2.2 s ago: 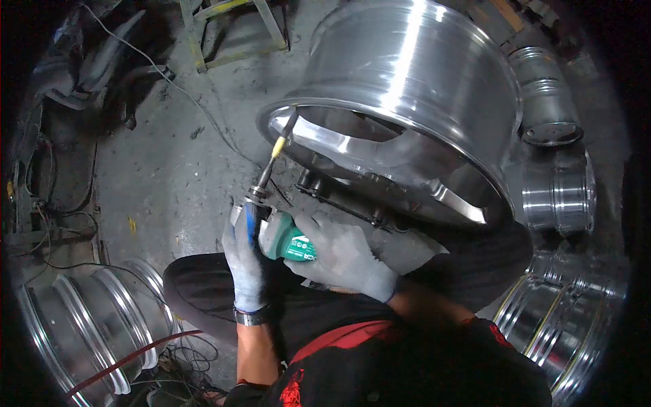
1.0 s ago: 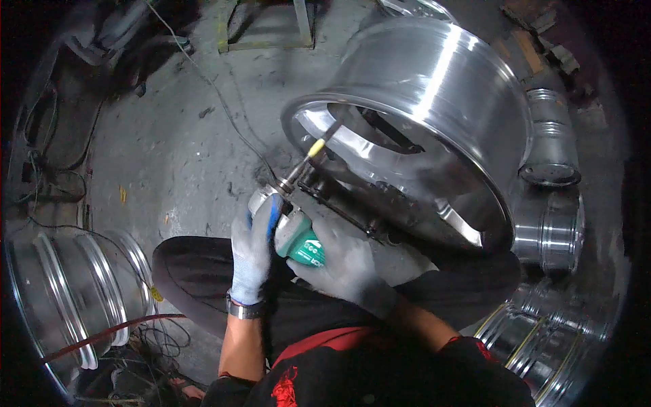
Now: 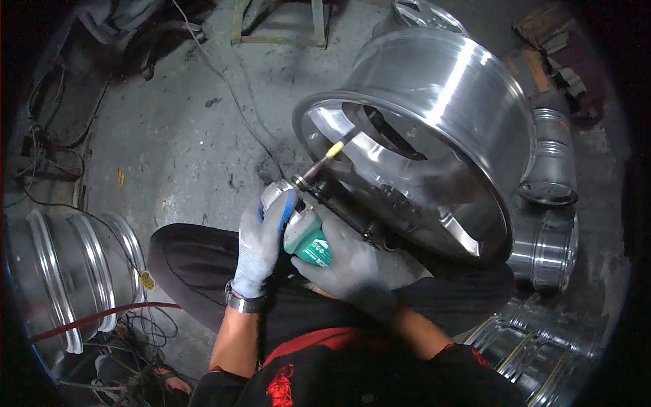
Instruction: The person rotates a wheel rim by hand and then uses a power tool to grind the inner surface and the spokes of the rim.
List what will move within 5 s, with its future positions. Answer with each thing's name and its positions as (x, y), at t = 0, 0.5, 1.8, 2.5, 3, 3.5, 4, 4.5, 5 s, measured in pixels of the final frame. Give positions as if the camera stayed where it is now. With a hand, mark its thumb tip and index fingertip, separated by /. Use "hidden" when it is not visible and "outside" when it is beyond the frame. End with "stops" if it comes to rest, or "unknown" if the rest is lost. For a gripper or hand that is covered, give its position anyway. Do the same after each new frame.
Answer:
green angle grinder with long sanding bit: (302, 232) (294, 230) (279, 222) (302, 238) (299, 239) (294, 236) (300, 245) (307, 250) (315, 253)
left hand: (287, 198)/(290, 194) (276, 196)/(277, 188) (265, 196)/(265, 180) (282, 206)/(279, 198) (280, 210)/(280, 202) (281, 210)/(280, 200) (294, 221)/(288, 208) (301, 234)/(295, 216) (306, 230)/(302, 222)
right hand: (296, 259)/(315, 214) (299, 258)/(310, 207) (284, 243)/(295, 195) (296, 261)/(310, 211) (298, 263)/(313, 218) (301, 259)/(313, 215) (307, 269)/(323, 227) (312, 273)/(328, 229) (318, 280)/(335, 234)

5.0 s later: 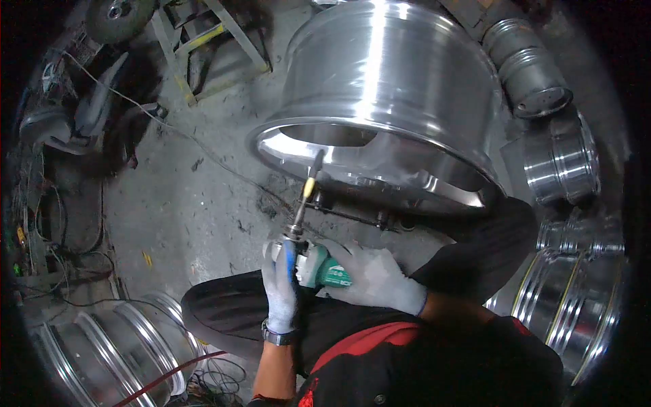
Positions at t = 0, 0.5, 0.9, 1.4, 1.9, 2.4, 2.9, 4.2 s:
green angle grinder with long sanding bit: (314, 266) (284, 258) (317, 267) (290, 259) (277, 256) (296, 263) (291, 261) (319, 264)
left hand: (295, 249)/(294, 243) (266, 241)/(264, 237) (283, 249)/(288, 240) (250, 240)/(267, 242) (240, 239)/(255, 240) (258, 243)/(270, 238) (253, 245)/(263, 241) (279, 247)/(295, 243)
right hand: (328, 288)/(327, 242) (304, 280)/(300, 235) (325, 289)/(325, 239) (307, 282)/(302, 234) (296, 280)/(295, 235) (310, 286)/(308, 240) (307, 285)/(305, 238) (337, 287)/(330, 238)

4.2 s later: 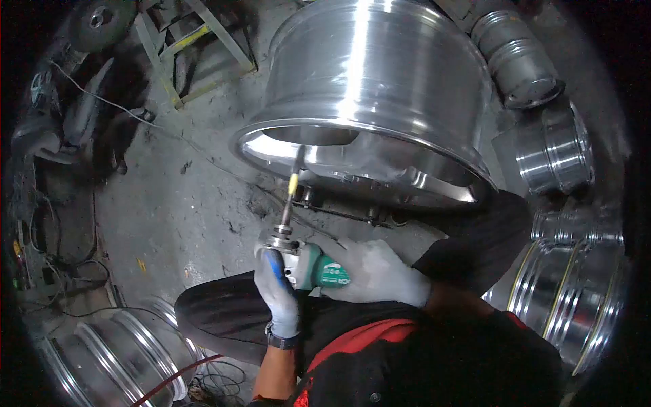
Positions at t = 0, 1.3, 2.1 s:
green angle grinder with long sanding bit: (308, 266) (296, 260) (297, 259)
right hand: (327, 288)/(319, 239) (320, 280)/(307, 228) (323, 282)/(312, 231)

